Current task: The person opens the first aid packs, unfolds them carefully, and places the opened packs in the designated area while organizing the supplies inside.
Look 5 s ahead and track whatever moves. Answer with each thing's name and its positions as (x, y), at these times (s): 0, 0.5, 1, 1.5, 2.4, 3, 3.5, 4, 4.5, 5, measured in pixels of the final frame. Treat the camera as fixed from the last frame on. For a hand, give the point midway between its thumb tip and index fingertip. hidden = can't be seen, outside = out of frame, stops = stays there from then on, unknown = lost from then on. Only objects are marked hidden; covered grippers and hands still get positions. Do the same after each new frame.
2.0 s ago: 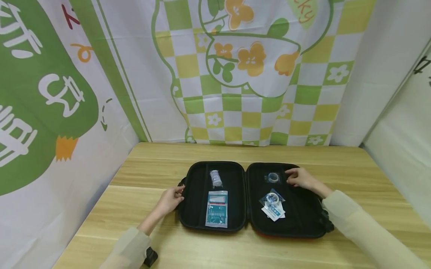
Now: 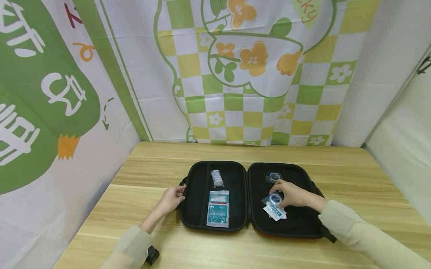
tape roll in clear wrapper: (275, 199) (276, 197) (280, 193) (290, 190) (305, 189) (300, 190) (294, 192) (292, 192) (286, 192) (282, 191)
right hand: (276, 200) (278, 197) (282, 193) (292, 190) (306, 190) (302, 190) (296, 192) (296, 191) (295, 191) (292, 190)

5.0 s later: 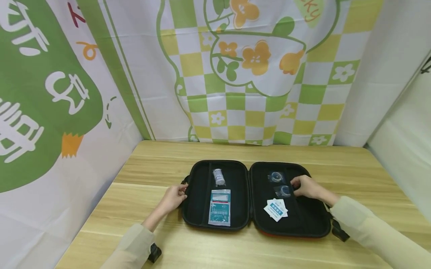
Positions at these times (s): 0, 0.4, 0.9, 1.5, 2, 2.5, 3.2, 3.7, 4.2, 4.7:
right hand: (294, 190) (292, 190) (290, 188) (292, 188) (295, 190) (291, 191) (277, 209) (274, 213) stops

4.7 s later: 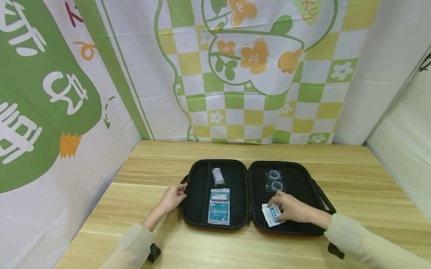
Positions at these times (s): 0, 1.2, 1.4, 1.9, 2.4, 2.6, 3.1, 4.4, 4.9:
white and blue wipe packet: (273, 214) (276, 211) (279, 209) (287, 205) (300, 198) (304, 198) (308, 198) (296, 202) (292, 204)
right hand: (274, 213) (280, 203) (282, 201) (291, 197) (305, 192) (309, 192) (313, 192) (302, 196) (298, 197)

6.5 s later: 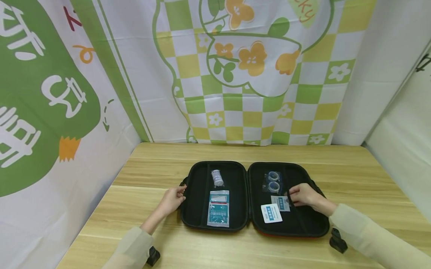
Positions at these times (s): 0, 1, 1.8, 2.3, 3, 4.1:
right hand: (290, 198) (288, 193) (275, 205) (272, 211) (273, 213) unknown

